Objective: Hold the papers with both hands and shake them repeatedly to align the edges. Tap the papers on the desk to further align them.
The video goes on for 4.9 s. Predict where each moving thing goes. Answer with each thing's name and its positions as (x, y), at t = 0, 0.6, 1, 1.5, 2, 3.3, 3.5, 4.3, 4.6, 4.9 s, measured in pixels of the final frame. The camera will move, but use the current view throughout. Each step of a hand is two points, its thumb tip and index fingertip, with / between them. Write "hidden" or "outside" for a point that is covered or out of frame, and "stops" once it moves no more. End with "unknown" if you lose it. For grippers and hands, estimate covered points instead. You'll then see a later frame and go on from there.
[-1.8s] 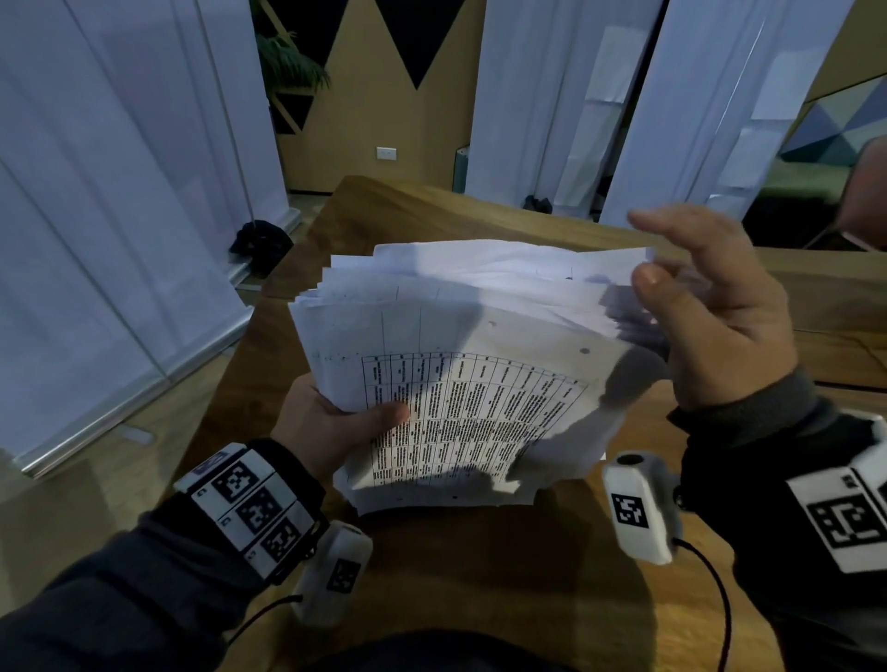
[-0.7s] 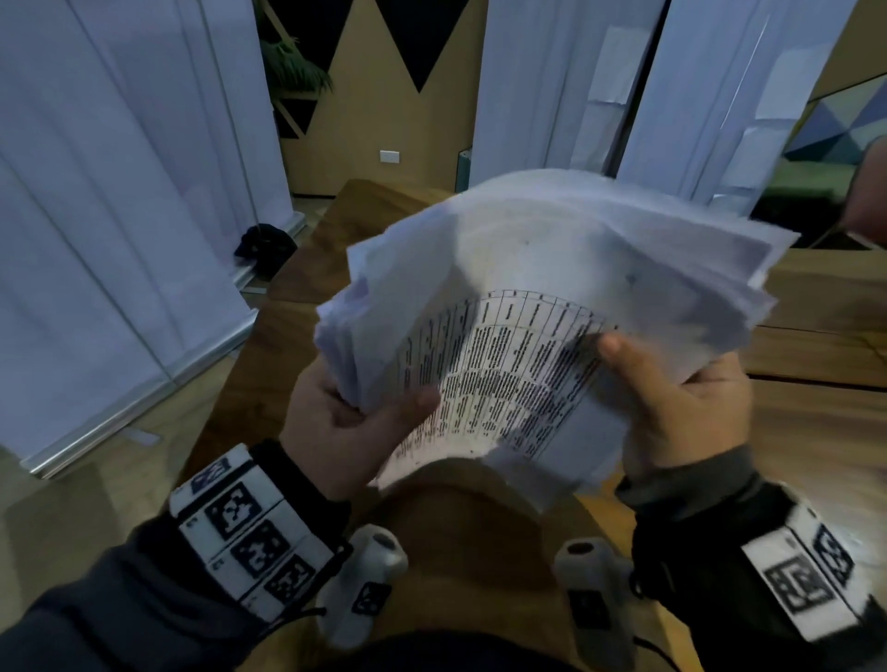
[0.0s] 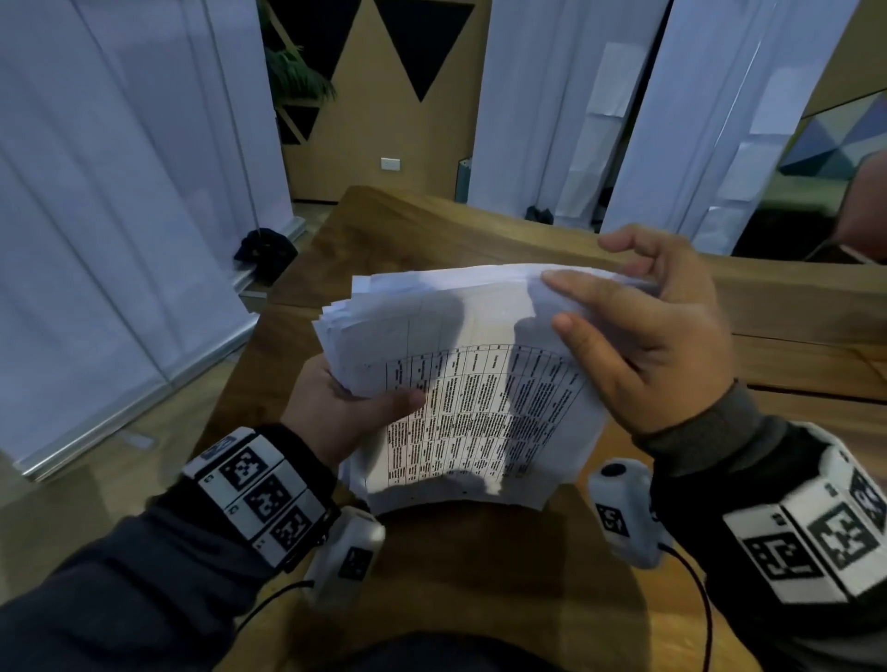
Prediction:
stack of printed white papers: (471, 388) (480, 399) (536, 375) (528, 270) (493, 411) (474, 434) (475, 433) (477, 431) stops
left hand: (425, 407)/(410, 360) (437, 385)/(425, 376) (408, 430)/(402, 415) (377, 351)/(372, 384) (357, 422)/(346, 412) (355, 365)/(336, 353) (360, 363)/(348, 357) (350, 366)/(352, 364) (346, 361)/(349, 363) (348, 358)/(350, 362)
right hand: (562, 307)/(556, 261) (540, 346)/(554, 289) (649, 314)/(657, 294) (688, 338)/(710, 337) (631, 446)/(619, 416) (627, 380)/(638, 382) (630, 372)/(647, 374) (631, 376)/(644, 391) (616, 373)/(645, 371) (642, 349)/(657, 357)

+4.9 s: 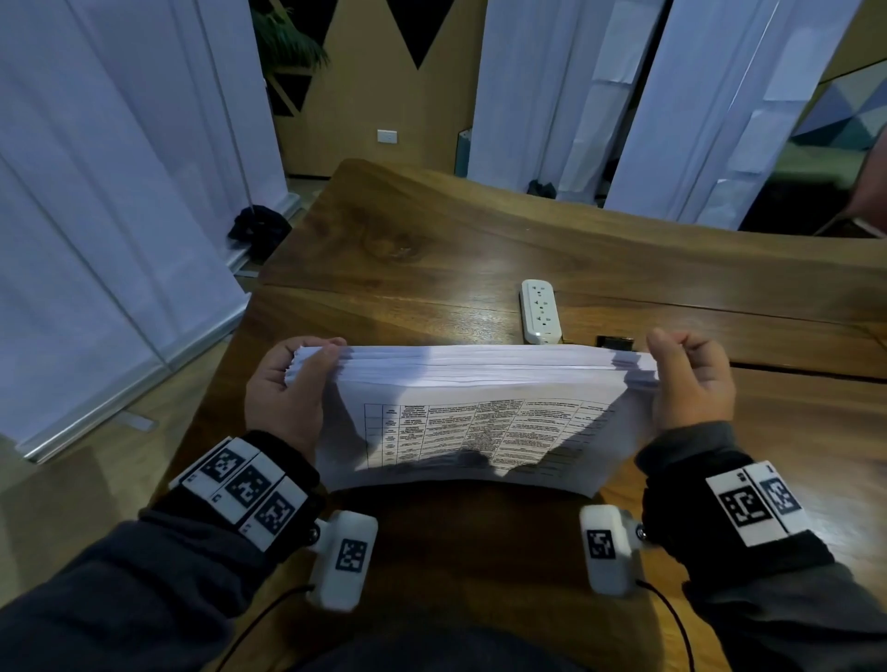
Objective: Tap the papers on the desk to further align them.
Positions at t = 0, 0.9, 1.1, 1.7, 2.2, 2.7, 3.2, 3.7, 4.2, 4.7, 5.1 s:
stack of printed white papers: (478, 418) (485, 403) (492, 366) (488, 419) (482, 417) (482, 416) (478, 418) (479, 418) (479, 418) (489, 410) (469, 416)
left hand: (335, 345)/(338, 349) (344, 379)/(344, 364) (370, 386)/(352, 364) (380, 408)/(350, 367) (341, 351)/(347, 351) (344, 353)/(349, 354) (342, 352)/(346, 351) (337, 355)/(347, 354) (343, 345)/(328, 361) (357, 405)/(340, 386) (371, 364)/(297, 287)
right hand: (650, 332)/(667, 341) (594, 411)/(618, 394) (597, 413)/(612, 392) (623, 419)/(636, 393) (655, 360)/(662, 382) (645, 356)/(653, 363) (631, 368)/(642, 375) (628, 359)/(640, 372) (654, 358)/(672, 361) (597, 423)/(619, 396) (568, 405)/(598, 387)

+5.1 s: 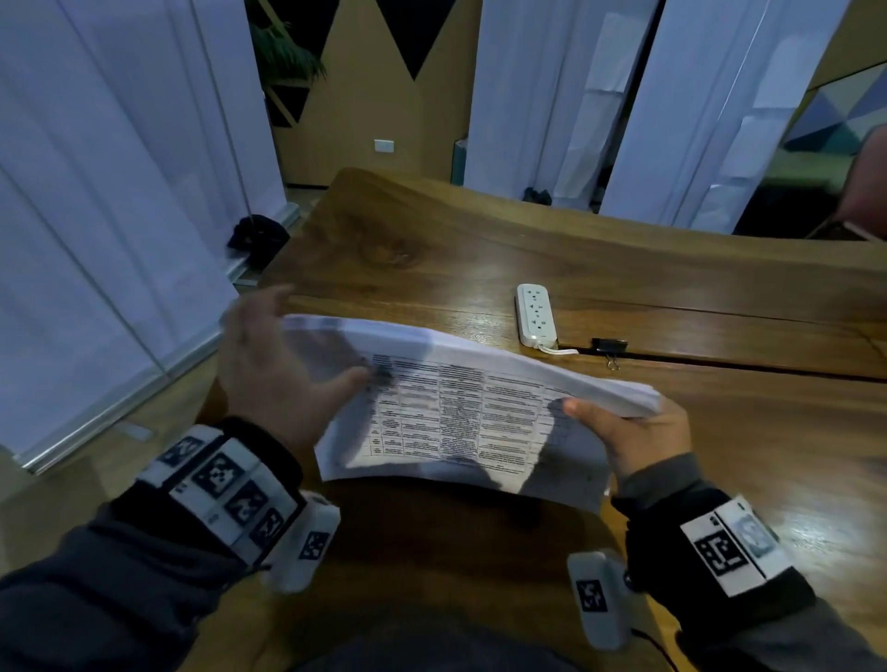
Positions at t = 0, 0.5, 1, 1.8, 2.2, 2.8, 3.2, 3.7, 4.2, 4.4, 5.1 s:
stack of printed white papers: (464, 416) (484, 417) (464, 348) (415, 409) (381, 428) (390, 405) (387, 407) (406, 397) (405, 415) (412, 415) (472, 410)
left hand: (369, 366)/(296, 292) (438, 365)/(414, 379) (386, 323)/(372, 335) (348, 356)/(336, 333) (288, 268)/(302, 288) (300, 271)/(307, 293) (318, 280)/(309, 308) (355, 348)/(339, 336) (365, 356)/(349, 330) (364, 360)/(358, 326) (324, 428)/(318, 422)
right hand: (560, 404)/(589, 386) (580, 428)/(590, 398) (548, 337)/(556, 297) (529, 354)/(560, 324) (539, 295)/(566, 299) (546, 272)/(564, 287) (551, 288)/(564, 288) (501, 388)/(519, 331) (554, 323)/(555, 257) (548, 331)/(550, 275) (563, 318)/(584, 331)

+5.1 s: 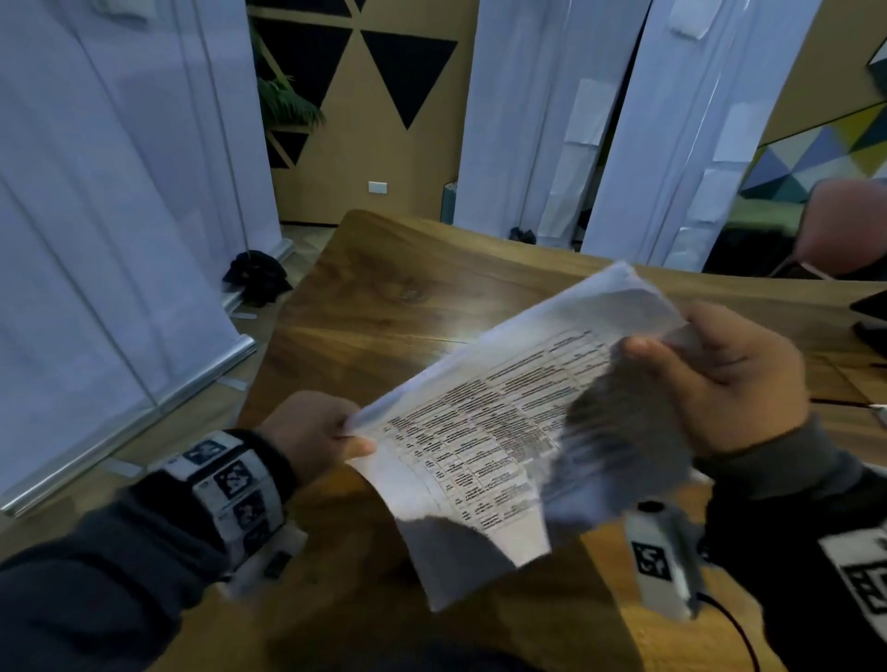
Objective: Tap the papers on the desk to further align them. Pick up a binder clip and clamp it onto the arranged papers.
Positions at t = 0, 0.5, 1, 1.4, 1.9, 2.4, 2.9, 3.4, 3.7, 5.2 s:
stack of printed white papers: (527, 423) (488, 398) (477, 458) (472, 462) (472, 461) (470, 457) (503, 426) (530, 337) (532, 381) (474, 487)
left hand: (378, 446)/(370, 441) (322, 381)/(336, 378) (334, 445)/(338, 423) (338, 403)/(348, 420) (356, 405)/(348, 417) (448, 390)/(408, 299) (484, 361)/(470, 357) (461, 337)/(451, 336) (459, 341)/(443, 326) (423, 419)/(417, 420)
right hand: (616, 342)/(633, 352) (610, 413)/(621, 392) (571, 455)/(586, 442) (627, 403)/(618, 428) (619, 400)/(620, 422) (551, 435)/(566, 414) (603, 432)/(621, 419) (603, 324)/(638, 319) (609, 325)/(649, 319) unknown

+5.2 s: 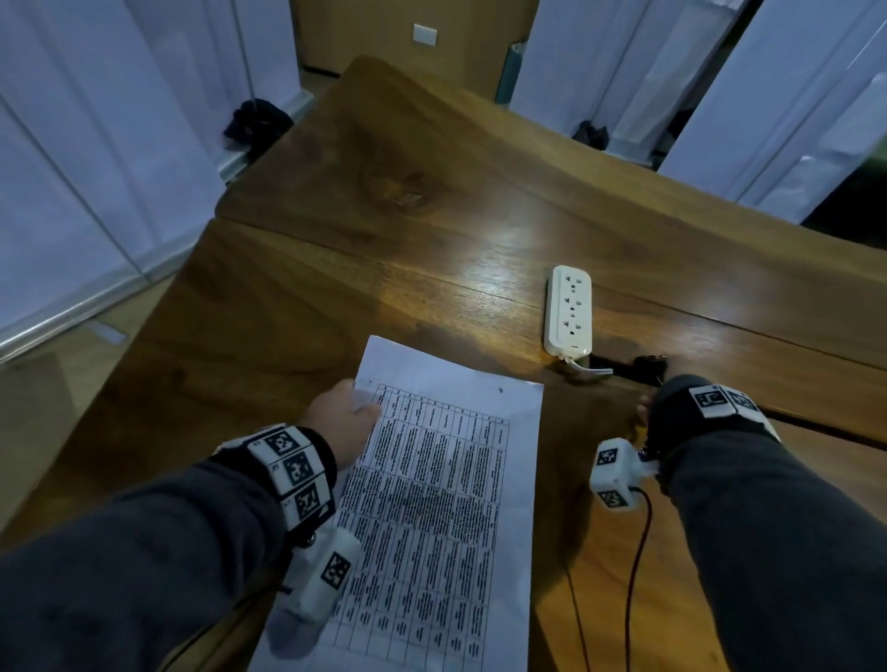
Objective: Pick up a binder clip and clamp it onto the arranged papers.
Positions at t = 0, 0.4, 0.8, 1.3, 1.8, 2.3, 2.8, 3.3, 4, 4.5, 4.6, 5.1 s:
stack of printed white papers: (423, 506) (422, 507) (419, 507) (430, 529) (430, 543) (433, 553) (434, 563) (438, 591) (430, 585) (437, 554) (439, 556) (464, 533)
black binder clip: (649, 367) (633, 352) (615, 335) (451, 327) (464, 354) (474, 382) (470, 394) (500, 447) (497, 396) (491, 389) (492, 399) (453, 384)
left hand: (373, 400)/(369, 395) (374, 401)/(372, 394) (373, 400)/(367, 393) (380, 423)/(380, 394) (377, 445)/(371, 407) (378, 469)/(382, 420) (387, 489)/(389, 435) (400, 542)/(403, 467) (425, 497)/(425, 437) (434, 480)/(442, 461) (437, 485)/(446, 467) (412, 433)/(388, 457)

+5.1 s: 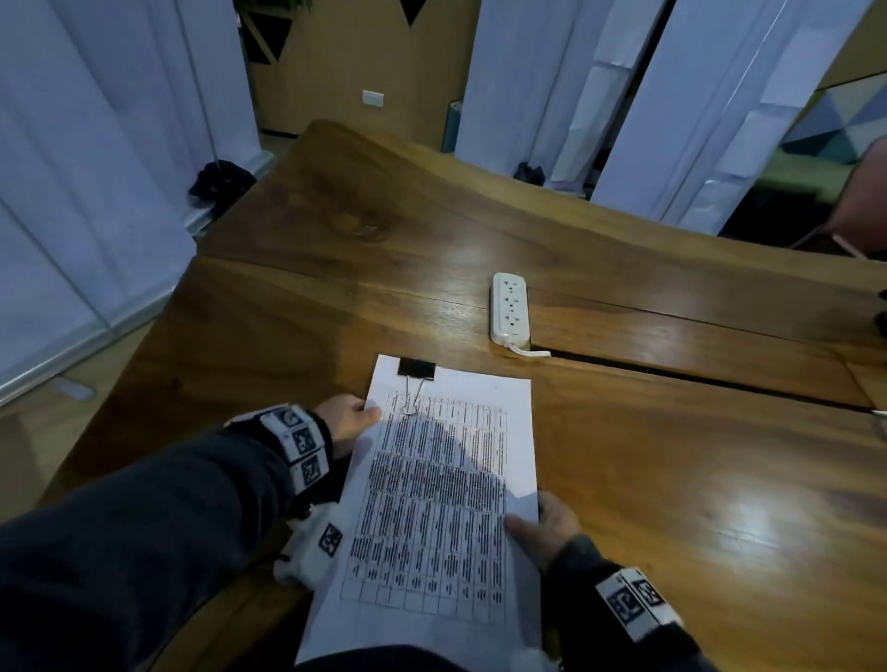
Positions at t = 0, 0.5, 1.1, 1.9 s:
stack of printed white papers: (437, 496) (461, 464) (452, 461) (452, 461)
black binder clip: (416, 369) (438, 347) (422, 348) (422, 348)
left hand: (384, 408)/(365, 435) (370, 486)/(369, 496) (336, 487)/(346, 478) (321, 523)/(331, 496)
right hand: (495, 520)/(509, 507) (535, 475)/(534, 477) (542, 500)/(538, 494) (542, 531)/(542, 515)

